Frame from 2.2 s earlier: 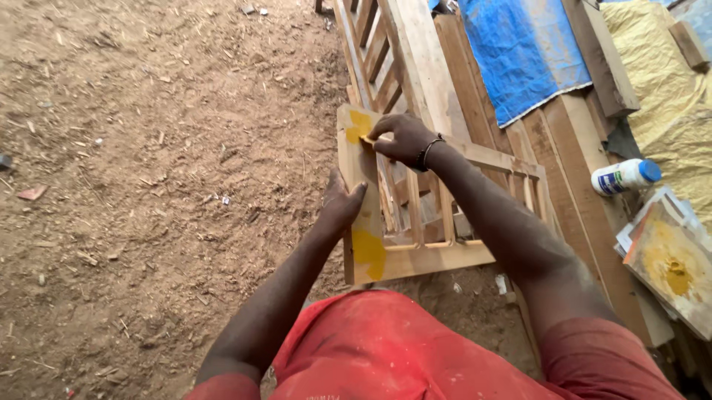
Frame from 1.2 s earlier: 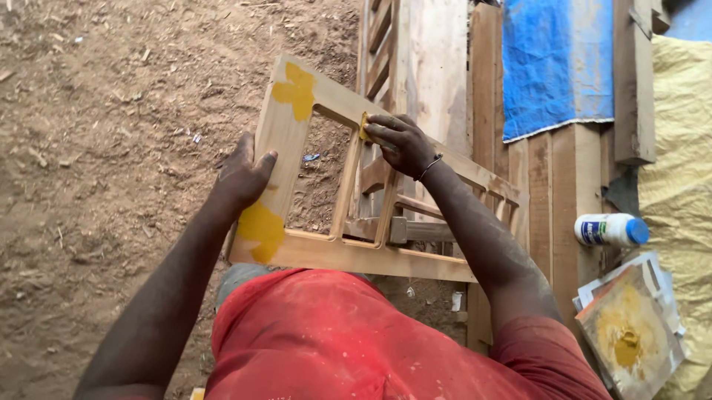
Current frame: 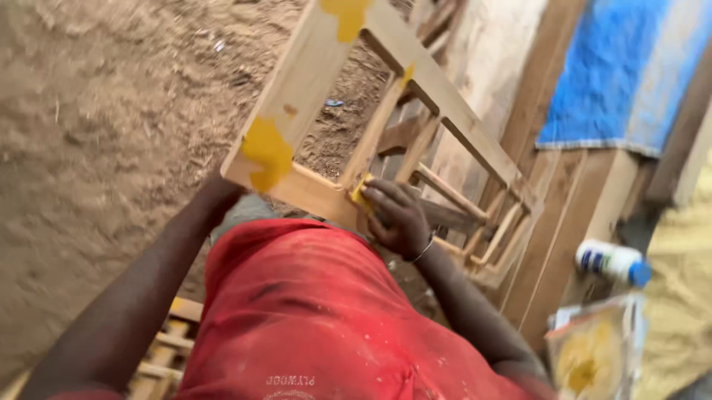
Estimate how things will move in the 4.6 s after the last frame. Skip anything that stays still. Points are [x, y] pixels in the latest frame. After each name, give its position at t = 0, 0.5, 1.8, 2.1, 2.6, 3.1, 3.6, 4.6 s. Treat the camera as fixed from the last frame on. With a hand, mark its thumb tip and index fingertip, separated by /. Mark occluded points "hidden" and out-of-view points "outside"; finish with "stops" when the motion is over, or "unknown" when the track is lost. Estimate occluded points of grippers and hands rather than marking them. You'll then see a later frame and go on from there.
slatted wooden frame with yellow putty patches: [412, 162] [415, 174] [414, 172] [414, 172] [414, 176] [414, 179] [412, 175] [430, 181]
small putty scraper with yellow tip: [363, 193] [355, 203] [389, 224] [397, 230] [397, 223] [398, 226] [391, 229] [468, 167]
left hand: [264, 174]/[273, 163] [318, 232]/[327, 206] [321, 248]/[318, 229] [345, 245]/[336, 225] [360, 218]/[359, 210] [360, 219]/[359, 207] [355, 220]/[359, 216] [385, 233]/[382, 227]
right hand: [372, 214]/[367, 189] [364, 223]/[353, 202] [391, 242]/[388, 214] [405, 247]/[401, 227] [403, 238]/[397, 224] [406, 245]/[401, 225] [387, 233]/[389, 221] [465, 182]/[471, 158]

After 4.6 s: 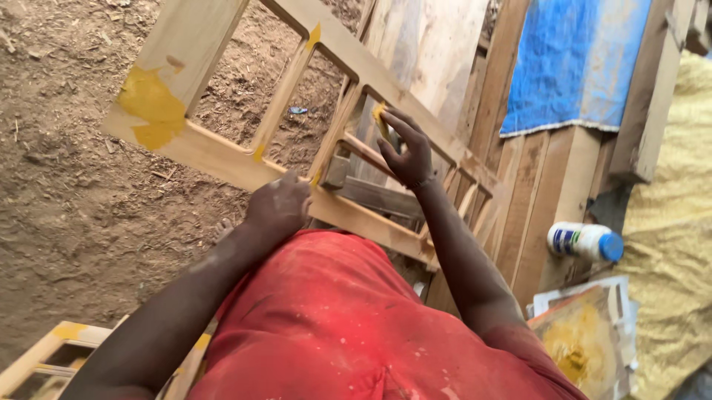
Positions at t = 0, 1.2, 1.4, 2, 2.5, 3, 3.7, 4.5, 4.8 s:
small putty scraper with yellow tip: [384, 123] [366, 94] [388, 79] [425, 99] [424, 110] [430, 127] [434, 246] [424, 127] [423, 116]
left hand: [306, 200]/[304, 195] [310, 195]/[302, 186] [306, 191]/[302, 186] [306, 188]/[308, 187] [312, 183]/[310, 182] [374, 129]/[371, 135] [421, 103]/[422, 109] [356, 172]/[351, 184] [323, 177]/[323, 187]
right hand: [383, 140]/[384, 114] [364, 106]/[362, 99] [401, 86]/[393, 78] [438, 95]/[432, 85] [435, 108]/[426, 96] [442, 120]/[429, 116] [439, 244]/[433, 236] [431, 120]/[427, 103] [411, 120]/[421, 103]

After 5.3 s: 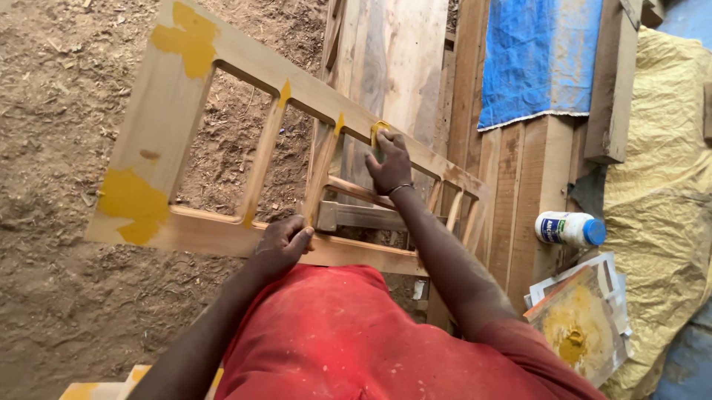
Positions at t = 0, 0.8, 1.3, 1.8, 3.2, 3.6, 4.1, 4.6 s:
small putty scraper with yellow tip: [378, 140] [401, 141] [370, 188] [349, 195] [321, 188] [333, 185] [370, 238] [423, 273]
left hand: [310, 229]/[307, 238] [310, 227]/[307, 237] [278, 264]/[284, 262] [270, 274]/[273, 267] [192, 237]/[198, 228] [182, 238]/[192, 223] [184, 238]/[192, 228] [228, 253]/[216, 257]
right hand: [368, 154]/[379, 132] [415, 142]/[395, 137] [372, 186]/[362, 168] [354, 202]/[343, 184] [315, 196]/[325, 178] [333, 185]/[335, 191] [370, 226]/[367, 221] [421, 276]/[421, 266]

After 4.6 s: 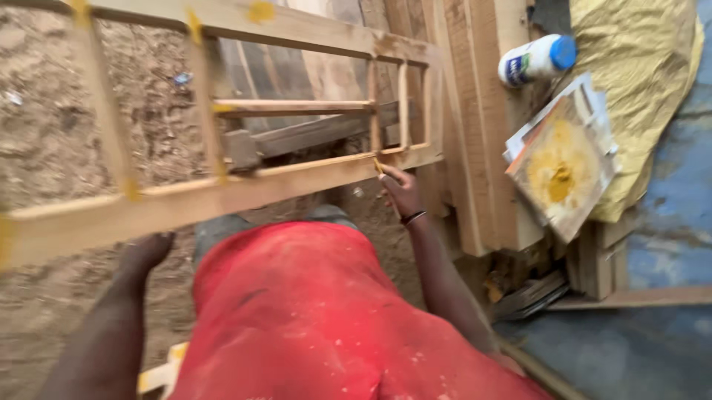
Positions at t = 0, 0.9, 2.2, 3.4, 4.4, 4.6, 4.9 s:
small putty scraper with yellow tip: [384, 174] [395, 152] [396, 126] [382, 113] stops
left hand: [178, 230]/[170, 238] [312, 242]/[291, 234] [290, 223]/[282, 217] [285, 219]/[276, 218] [280, 225]/[273, 226] stops
right hand: [383, 178]/[381, 167] [409, 155]/[395, 151] [397, 138]/[395, 120] [393, 123]/[381, 107] [380, 119]/[382, 106] [380, 127]/[381, 110] [392, 123]/[380, 107]

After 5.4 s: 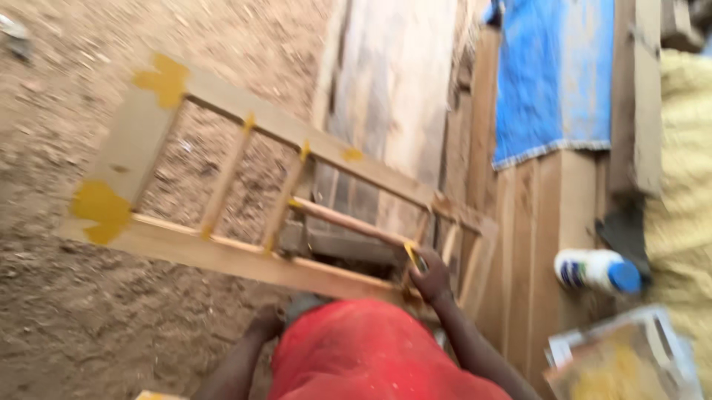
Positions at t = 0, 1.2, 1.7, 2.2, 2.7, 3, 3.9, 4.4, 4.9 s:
small putty scraper with yellow tip: [414, 259] [416, 266] [428, 286] [418, 260] [410, 268] [416, 252] [420, 253] [431, 258] [453, 273]
left hand: [284, 320]/[285, 312] [322, 314]/[313, 307] [360, 299]/[367, 291] [354, 273]/[357, 268] [354, 276]/[358, 272] [354, 277]/[359, 271] [389, 288]/[388, 280] [393, 279]/[391, 265] [415, 285]/[405, 251]
right hand: [412, 263]/[415, 246] [418, 252]/[411, 247] [439, 274]/[426, 263] [409, 271]/[421, 252] [404, 278]/[413, 262] [422, 270]/[419, 251] [428, 268]/[421, 252] [437, 271]/[433, 262] [457, 288]/[454, 271]

